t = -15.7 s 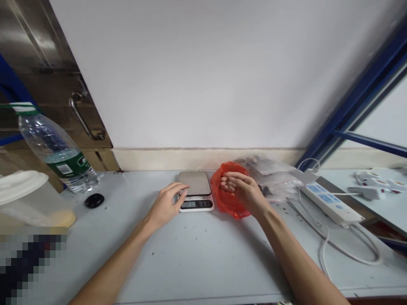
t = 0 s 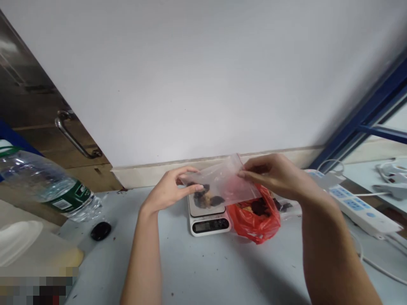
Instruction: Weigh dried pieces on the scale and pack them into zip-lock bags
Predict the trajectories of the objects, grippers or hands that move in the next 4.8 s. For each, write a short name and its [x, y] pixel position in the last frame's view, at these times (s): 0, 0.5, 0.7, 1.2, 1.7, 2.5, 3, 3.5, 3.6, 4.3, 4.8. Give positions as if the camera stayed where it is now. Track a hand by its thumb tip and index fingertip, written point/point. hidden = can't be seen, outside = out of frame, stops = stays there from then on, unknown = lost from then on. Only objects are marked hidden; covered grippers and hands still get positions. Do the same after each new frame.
clear zip-lock bag: [219, 184] [209, 196] [211, 195] [213, 198] [210, 204] [211, 192] [228, 168] [250, 178] [255, 182] [247, 167] [171, 183]
left hand: [205, 187]/[201, 176] [197, 184]/[193, 175] [218, 202]/[211, 201] [224, 200]/[221, 204] [216, 199]/[216, 207] [197, 183]/[201, 189] [207, 162]/[203, 156] [238, 175]/[227, 166] [244, 175]/[235, 170] [229, 160]/[225, 157] [149, 178]/[147, 176]
right hand: [233, 174]/[248, 185] [222, 194]/[233, 197] [219, 196]/[228, 197] [214, 196]/[229, 194] [210, 200]/[226, 197] [229, 178]/[226, 174] [231, 183]/[222, 150] [276, 183]/[288, 196] [278, 185]/[282, 191] [255, 184]/[257, 182] [189, 190]/[184, 193]

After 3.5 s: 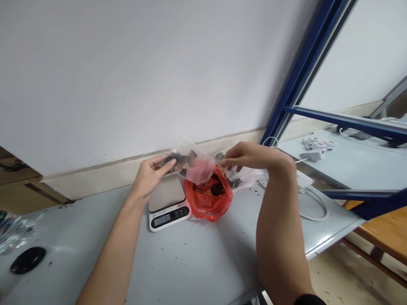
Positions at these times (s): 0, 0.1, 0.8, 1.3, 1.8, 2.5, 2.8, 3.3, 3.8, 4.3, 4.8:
clear zip-lock bag: [192, 163] [198, 166] [185, 151] [112, 183] [105, 227] hidden hidden hidden [116, 222] stops
clear zip-lock bag: [241, 163] [241, 163] [241, 163] [241, 163] [241, 163] [239, 161] [242, 155] [186, 175] [167, 185] [164, 191] [166, 176]
left hand: [182, 161]/[178, 156] [188, 161]/[186, 158] [164, 147]/[169, 146] [87, 183]/[89, 182] [111, 198]/[117, 195] [188, 199]/[195, 189] [189, 178]/[193, 172] [169, 155]/[163, 156] [160, 165]/[159, 167] [169, 184]/[172, 191] [155, 168]/[156, 172]
right hand: [218, 164]/[229, 174] [221, 165]/[226, 170] [203, 169]/[207, 167] [139, 187]/[135, 192] [134, 233]/[134, 236] [239, 159]/[237, 152] [240, 140]/[236, 136] [190, 162]/[189, 153] [175, 179]/[187, 177] [163, 185]/[174, 182] [181, 165]/[181, 162]

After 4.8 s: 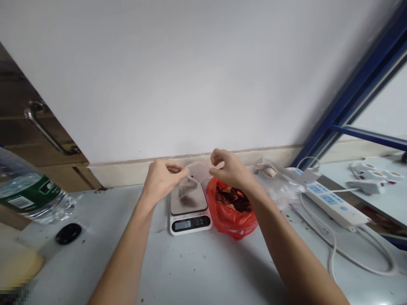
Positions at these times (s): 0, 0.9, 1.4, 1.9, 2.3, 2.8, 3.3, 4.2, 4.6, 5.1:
clear zip-lock bag: [193, 180] [222, 172] [240, 173] [235, 162] [175, 167] [141, 215] [149, 213] stops
clear zip-lock bag: [277, 178] [277, 178] [277, 178] [277, 178] [277, 178] [277, 178] [277, 178] [275, 178] [246, 173] [206, 178]
left hand: [187, 169]/[187, 174] [208, 160]/[200, 157] [226, 165]/[229, 162] [216, 157]/[220, 152] [154, 167]/[153, 169] [134, 194]/[135, 196] [161, 214]/[160, 191] [234, 195]/[238, 194] [220, 159]/[215, 154] [197, 160]/[190, 156]
right hand: [212, 171]/[212, 168] [248, 184]/[260, 195] [243, 188]/[239, 174] [238, 182]/[235, 175] [202, 166]/[204, 167] [150, 234]/[150, 240] unknown

